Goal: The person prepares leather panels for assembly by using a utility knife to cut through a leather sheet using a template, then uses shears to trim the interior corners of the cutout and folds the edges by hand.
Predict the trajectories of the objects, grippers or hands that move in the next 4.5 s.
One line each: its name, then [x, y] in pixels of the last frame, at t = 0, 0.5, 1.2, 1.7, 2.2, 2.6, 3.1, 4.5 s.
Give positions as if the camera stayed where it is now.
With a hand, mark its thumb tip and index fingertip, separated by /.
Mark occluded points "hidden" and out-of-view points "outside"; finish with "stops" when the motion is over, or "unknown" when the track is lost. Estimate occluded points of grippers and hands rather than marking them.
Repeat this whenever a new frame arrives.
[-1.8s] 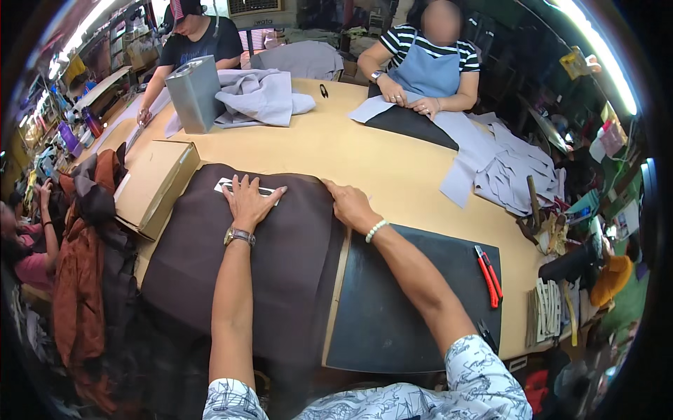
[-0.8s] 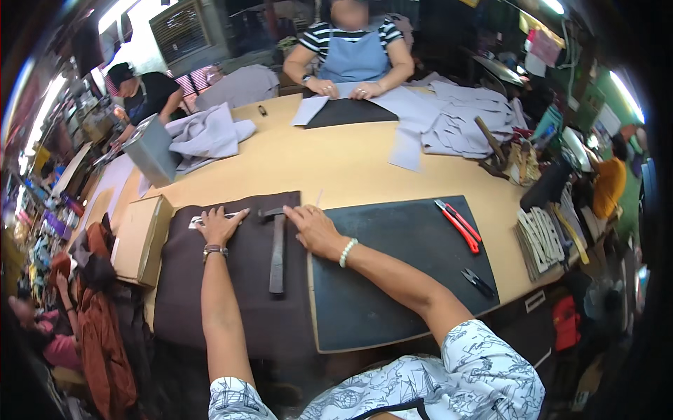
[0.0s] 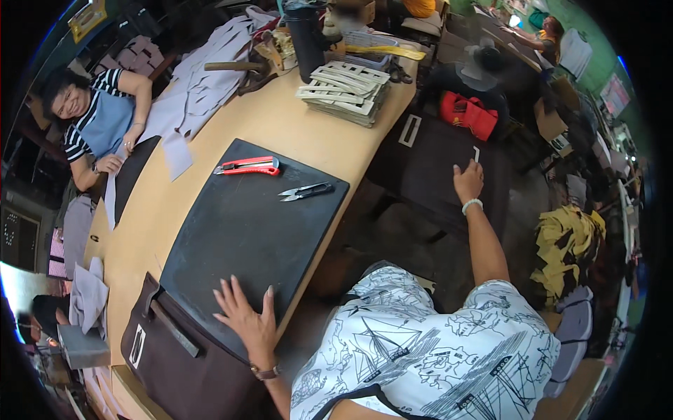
dark brown leather panel with white rectangular frame: [452, 178] [452, 172] [201, 320] [229, 309] [208, 300] [209, 291] [216, 302] [232, 297]
left hand: [267, 293]/[233, 279] [261, 292]/[232, 286] [197, 353]/[205, 324] [203, 321]/[222, 290] [208, 284]/[218, 275] [234, 253]/[238, 242] [200, 310]/[201, 298] [263, 294]/[221, 297]
right hand: [457, 167]/[473, 159] [476, 148]/[475, 147] [274, 352]/[279, 344] [257, 220]/[248, 230] [228, 243]/[229, 237] [238, 245]/[235, 213] [250, 244]/[230, 226] [284, 231]/[262, 229]

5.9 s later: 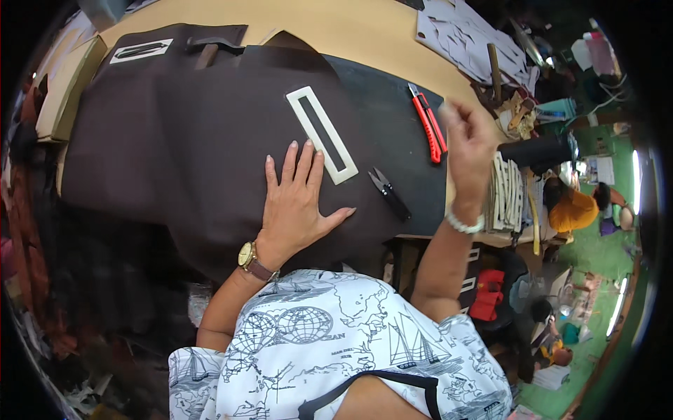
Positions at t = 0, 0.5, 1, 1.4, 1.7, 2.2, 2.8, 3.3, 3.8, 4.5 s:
red utility knife: [428, 123] [428, 123] [428, 123] [428, 123] [421, 118] [324, 128] [318, 122] [319, 103] [334, 133] [370, 185]

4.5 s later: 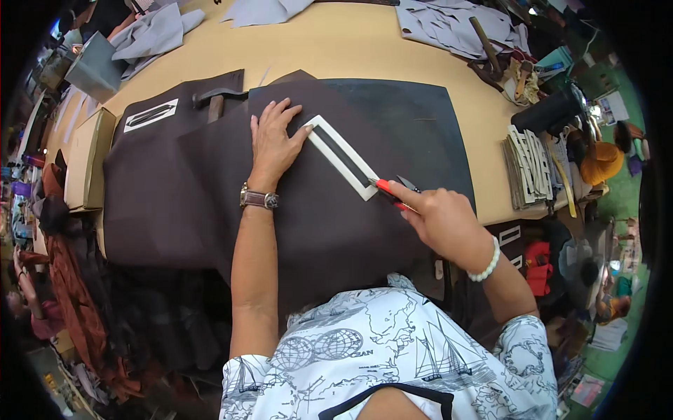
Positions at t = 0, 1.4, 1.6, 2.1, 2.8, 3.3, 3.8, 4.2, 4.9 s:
red utility knife: [397, 195] [418, 118] [419, 118] [418, 118] [418, 124] [407, 126] [411, 129] [412, 134] [412, 134]
small black thread snips: [408, 185] [408, 185] [408, 185] [408, 185] [408, 185] [408, 185] [408, 185] [408, 185] [418, 196]
right hand: [414, 212]/[396, 183] [429, 122]/[431, 123] [430, 121]/[431, 123] [430, 121]/[431, 122] [409, 147]/[426, 123] [405, 154]/[417, 127] [406, 150]/[420, 126] [420, 133]/[429, 120] [416, 201]/[423, 185]

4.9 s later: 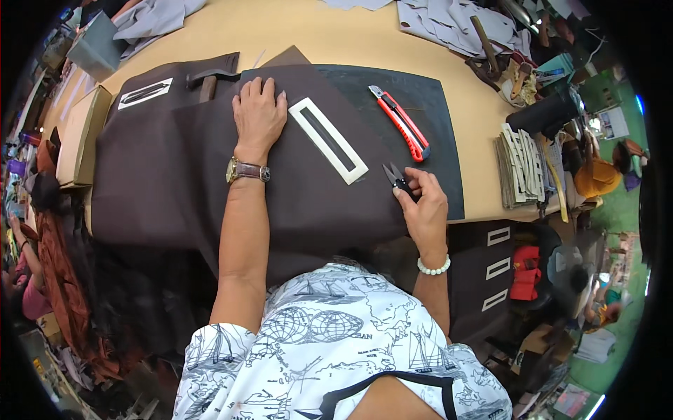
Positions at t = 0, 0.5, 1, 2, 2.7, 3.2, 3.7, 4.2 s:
small black thread snips: [402, 184] [377, 164] [335, 121] [335, 123] [336, 121] [334, 123] [329, 122] [329, 120]
left hand: [281, 94]/[270, 80] [281, 95]/[267, 80] [284, 98]/[269, 82] [229, 105]/[223, 106] [246, 107]/[232, 112] [244, 104]/[233, 108] stops
right hand: [400, 189]/[408, 173] [377, 146]/[372, 136] [335, 104]/[324, 112] [336, 115]/[326, 115] [336, 111]/[326, 112] [333, 111]/[325, 111] [331, 111]/[323, 110] [328, 110]/[321, 114]

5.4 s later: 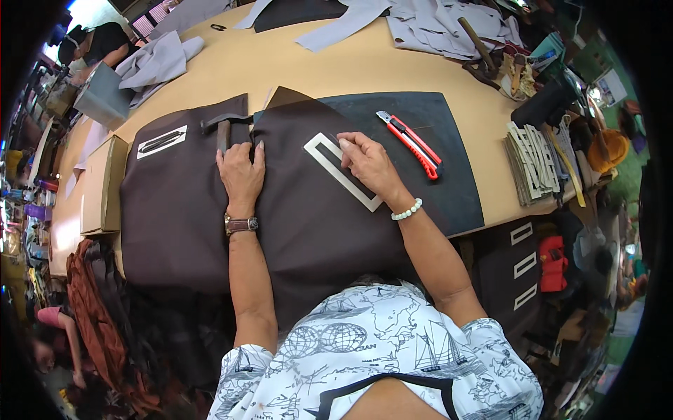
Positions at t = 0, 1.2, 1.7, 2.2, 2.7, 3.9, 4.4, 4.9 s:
dark brown leather panel with white rectangular frame: [298, 203] [303, 211] [295, 213] [306, 223] [306, 220] [302, 217] [301, 216] [306, 225]
small black thread snips: [347, 152] [345, 150] [349, 159] [345, 119] [372, 173] [358, 175] [359, 177] [357, 199]
left hand: [260, 146]/[251, 147] [297, 139]/[299, 148] [311, 134]/[304, 132] [338, 156]/[335, 148] [331, 148]/[329, 148] [329, 151]/[330, 146] [331, 154]/[330, 147] [326, 166]/[326, 159]
right hand: [343, 142]/[339, 142] [346, 137]/[337, 139] [349, 143]/[339, 143] [334, 104]/[337, 123] [373, 162]/[369, 166] [354, 159]/[358, 166] [352, 165]/[357, 168] [364, 187]/[358, 191]

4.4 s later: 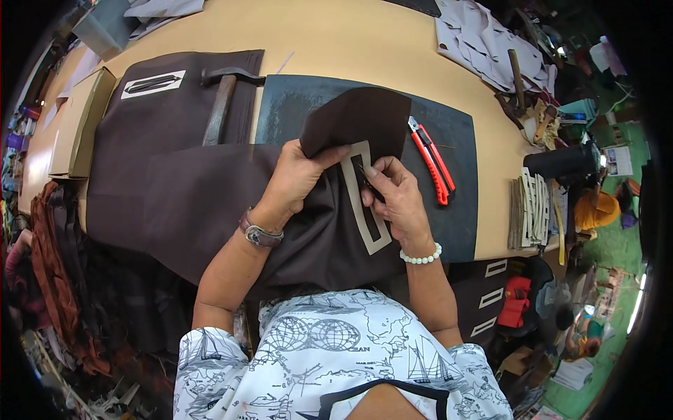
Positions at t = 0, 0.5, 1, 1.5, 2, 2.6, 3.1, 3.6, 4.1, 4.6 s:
dark brown leather panel with white rectangular frame: [294, 208] [300, 220] [314, 227] [316, 228] [322, 225] [326, 217] [330, 220] [330, 222] [342, 217] [389, 184]
small black thread snips: [371, 183] [365, 209] [374, 211] [377, 210] [381, 206] [428, 211] [398, 211] [398, 182] [430, 135] [423, 161]
left hand: [351, 150]/[349, 141] [342, 162]/[342, 153] [351, 176]/[351, 165] [352, 177]/[352, 167] [359, 176]/[359, 164] [363, 156]/[363, 145] [389, 168]/[393, 157] [386, 171]/[389, 161] [385, 160]/[386, 149] [341, 182]/[334, 154]
right hand: [368, 168]/[371, 172] [377, 198]/[367, 198] [385, 195]/[380, 195] [388, 199]/[383, 200] [391, 197]/[388, 197] [394, 212]/[403, 196] [405, 194]/[400, 179] [404, 179]/[405, 171] [407, 138]/[409, 131] [504, 185]/[506, 174]

